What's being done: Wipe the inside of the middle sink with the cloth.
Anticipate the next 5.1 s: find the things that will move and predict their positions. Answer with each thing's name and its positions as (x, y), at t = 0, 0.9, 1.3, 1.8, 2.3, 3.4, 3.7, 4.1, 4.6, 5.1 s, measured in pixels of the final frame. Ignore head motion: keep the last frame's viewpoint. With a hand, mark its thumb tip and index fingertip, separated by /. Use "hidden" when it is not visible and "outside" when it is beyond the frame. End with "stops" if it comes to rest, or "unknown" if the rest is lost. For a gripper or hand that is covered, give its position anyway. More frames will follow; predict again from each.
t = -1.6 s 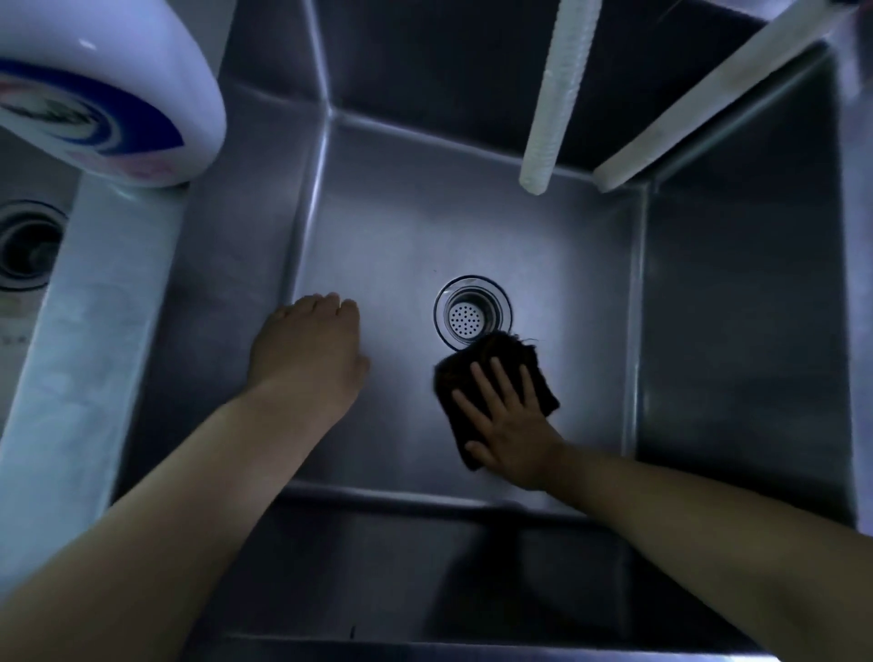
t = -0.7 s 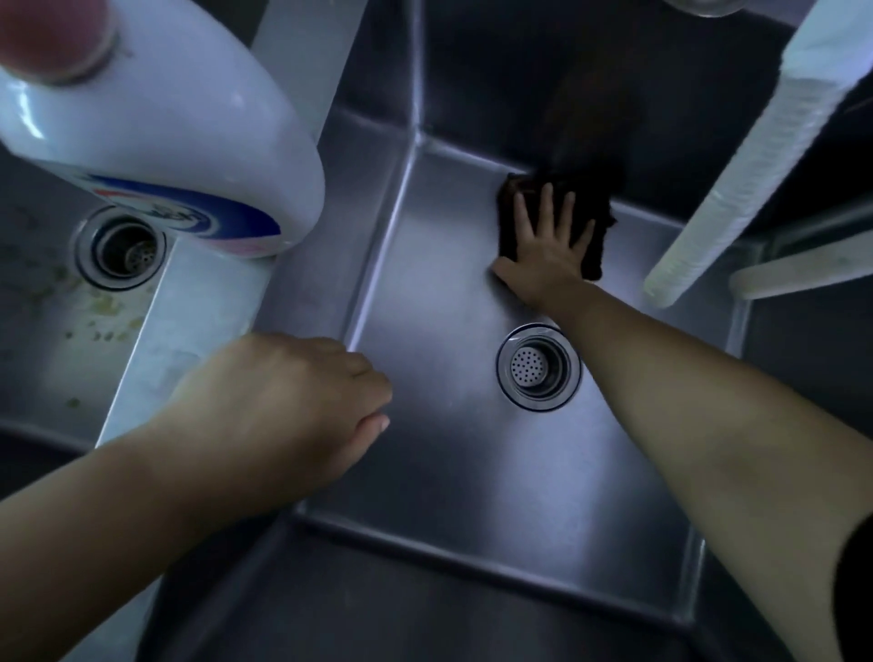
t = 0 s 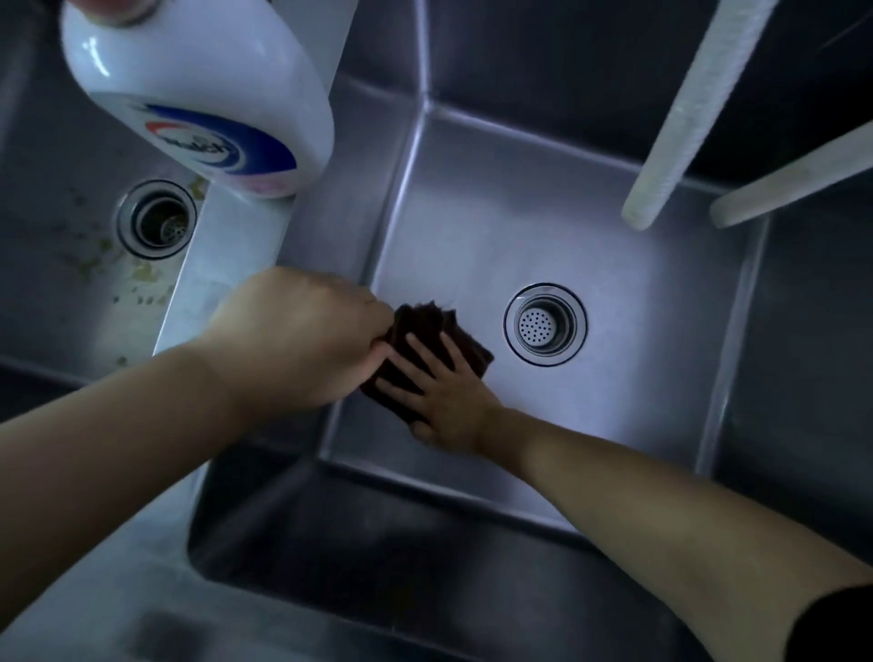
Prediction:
dark brown cloth: (426, 362) (463, 282) (568, 191) (669, 337) (626, 441) (547, 442) (506, 377) (539, 354) (566, 499) outside
left hand: (381, 340)/(351, 344) (415, 361)/(400, 353) (436, 371)/(418, 371) (461, 370)/(443, 365) (469, 380)/(453, 372) (440, 354)/(426, 354) (430, 351)/(426, 357) (416, 352)/(404, 358) (293, 566)/(291, 537) outside
right hand: (417, 425)/(384, 378) (444, 340)/(420, 287) (530, 226)/(535, 173) (610, 360)/(633, 306) (575, 478)/(587, 414) (517, 506)/(505, 438) (461, 408)/(464, 353) (549, 374)/(525, 330) (584, 513)/(543, 462) outside

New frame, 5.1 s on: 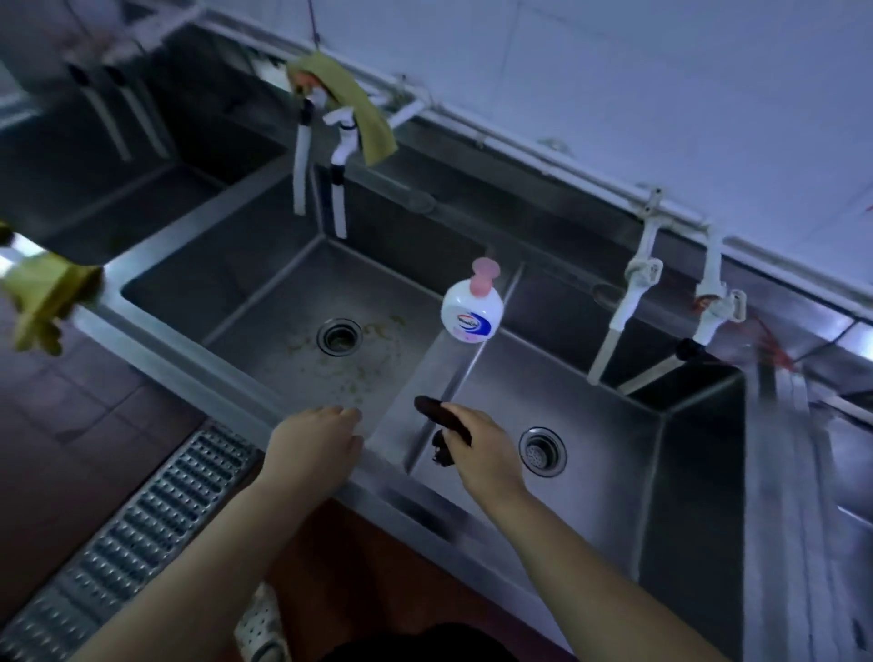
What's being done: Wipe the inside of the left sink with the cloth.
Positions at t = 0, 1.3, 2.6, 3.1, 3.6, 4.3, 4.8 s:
dark brown cloth: (445, 427) (352, 383) (429, 315) (380, 347) (396, 336) (356, 306) (426, 314)
left hand: (360, 426)/(357, 417) (272, 315)/(279, 317) (298, 359)/(325, 324) (308, 334)/(317, 299) (289, 328)/(310, 295) (277, 327)/(312, 296) (277, 319)/(314, 296)
right hand: (448, 431)/(433, 407) (337, 384)/(354, 375) (405, 312)/(420, 295) (353, 352)/(365, 329) (372, 333)/(391, 317) (332, 306)/(342, 289) (407, 307)/(424, 295)

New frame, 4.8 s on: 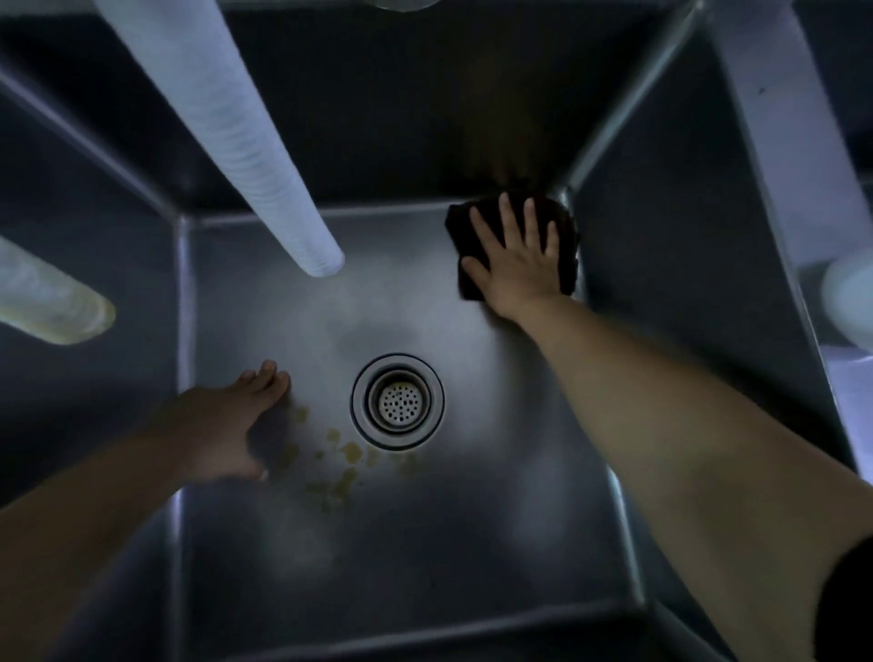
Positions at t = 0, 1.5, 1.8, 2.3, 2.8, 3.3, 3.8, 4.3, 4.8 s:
dark brown cloth: (511, 246) (528, 432) (502, 357) (295, 358) (380, 555) (291, 344) (267, 281) (303, 498) (263, 266)
left hand: (273, 472)/(291, 361) (264, 466)/(264, 378) (93, 605)/(96, 511) (136, 519)/(135, 501) (104, 535)/(117, 505) outside/(27, 444) (16, 493)/(11, 481) (12, 482)/(19, 467) (1, 477)/(3, 472)
right hand: (467, 256)/(478, 210) (489, 455)/(496, 397) (454, 373)/(467, 318) (267, 401)/(246, 350) (387, 637)/(335, 593) (262, 391)/(237, 338) (224, 315)/(212, 259) (297, 561)/(255, 516) (219, 297)/(210, 244)

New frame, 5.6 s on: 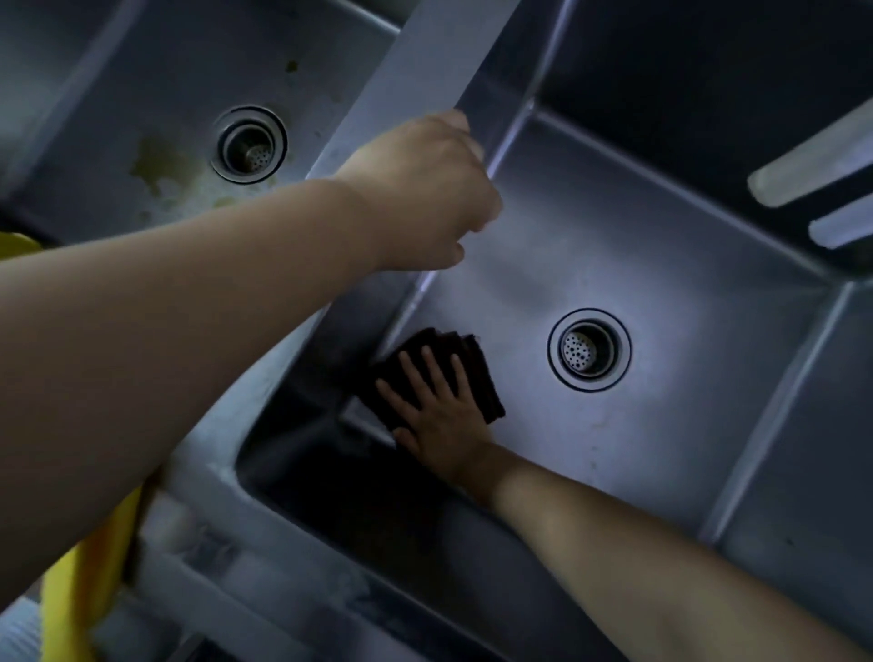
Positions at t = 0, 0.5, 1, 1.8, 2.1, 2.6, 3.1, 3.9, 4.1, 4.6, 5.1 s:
dark brown cloth: (430, 386) (641, 489) (530, 403) (647, 426) (511, 404) (583, 486) (716, 405) (626, 520) (648, 527) (665, 375) (636, 379)
left hand: (457, 244)/(463, 227) (470, 307)/(458, 300) (462, 324)/(450, 315) (467, 340)/(455, 328) (462, 343)/(461, 322) (456, 348)/(455, 333) (464, 365)/(469, 343) (476, 383)/(481, 359) (480, 388)/(485, 363) (490, 378)/(490, 357) (528, 401)/(558, 371)
right hand: (397, 424)/(383, 377) (607, 527)/(599, 468) (501, 441)/(488, 389) (592, 434)/(621, 386) (472, 436)/(473, 382) (561, 533)/(543, 481) (659, 408)/(699, 365) (626, 469)/(657, 535) (642, 474)/(686, 544) (610, 354)/(671, 337) (608, 386)/(627, 356)

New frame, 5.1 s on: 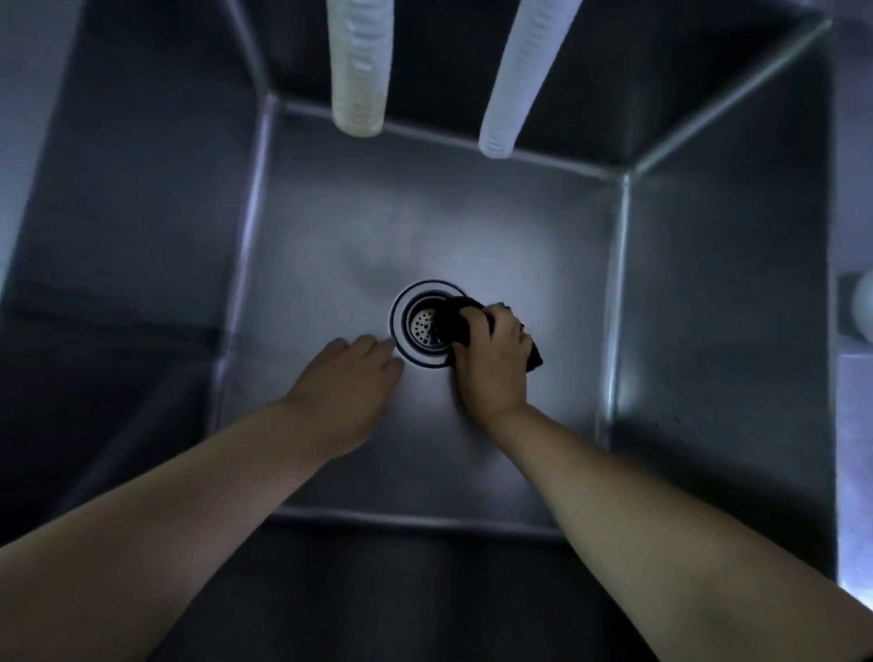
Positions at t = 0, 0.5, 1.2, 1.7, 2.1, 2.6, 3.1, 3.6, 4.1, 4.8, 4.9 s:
dark brown cloth: (483, 333) (461, 317) (465, 313) (467, 315) (468, 316) (471, 316) (526, 369) (422, 238) (487, 223) (351, 346) (351, 288)
left hand: (380, 402)/(400, 358) (396, 390)/(414, 321) (395, 391)/(412, 320) (396, 392)/(413, 322) (397, 393)/(414, 324) (399, 395)/(416, 325) (343, 403)/(353, 307) (331, 414)/(343, 306) (332, 418)/(342, 308) (264, 417)/(243, 345) (264, 419)/(243, 364)
right hand: (461, 350)/(467, 314) (412, 354)/(420, 321) (410, 345)/(427, 336) (413, 340)/(412, 333) (421, 357)/(429, 329) (409, 350)/(423, 335) (501, 399)/(510, 382) (383, 260)/(382, 214) (450, 240)/(452, 196) (335, 397)/(309, 356) (329, 330)/(305, 285)

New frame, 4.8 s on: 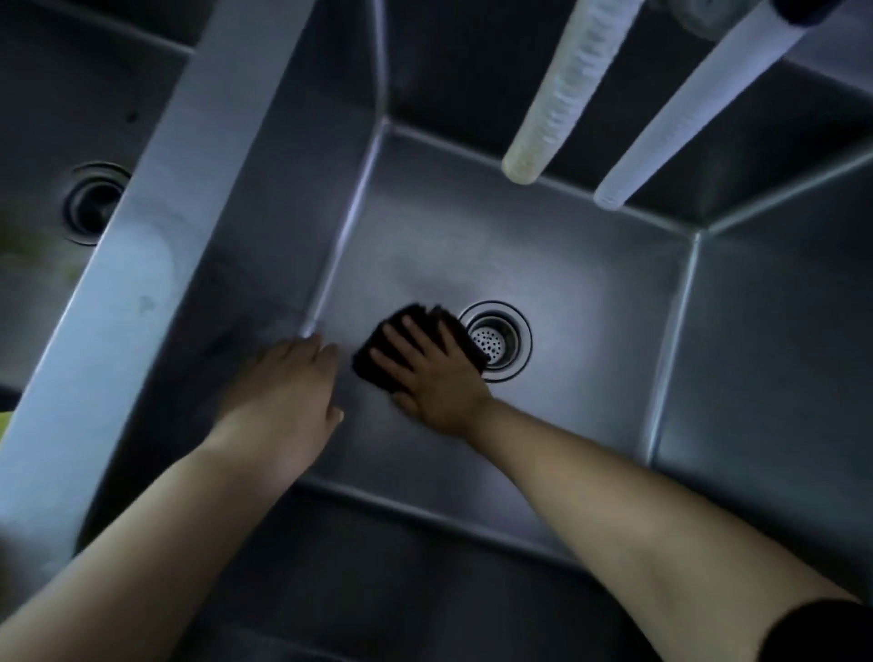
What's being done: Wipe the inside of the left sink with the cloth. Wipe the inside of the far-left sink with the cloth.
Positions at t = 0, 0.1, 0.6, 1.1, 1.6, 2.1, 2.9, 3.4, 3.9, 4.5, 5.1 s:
dark brown cloth: (417, 349) (426, 297) (474, 224) (464, 451) (581, 318) (425, 197) (628, 371) (513, 477) (394, 454) (611, 478) outside
left hand: (348, 397)/(340, 332) (346, 398)/(335, 348) (332, 377)/(325, 345) (332, 395)/(327, 366) (362, 394)/(369, 364) (357, 385)/(363, 357) (365, 401)/(381, 364) (367, 396)/(385, 365) (348, 387)/(369, 356) (346, 442)/(367, 404) outside
right hand: (396, 393)/(379, 352) (400, 331)/(387, 288) (432, 233)/(441, 191) (452, 500)/(422, 463) (538, 325)/(559, 282) (391, 227)/(392, 179) (579, 380)/(610, 336) (474, 518)/(479, 452) (385, 501)/(348, 469) (633, 491)/(601, 452) outside

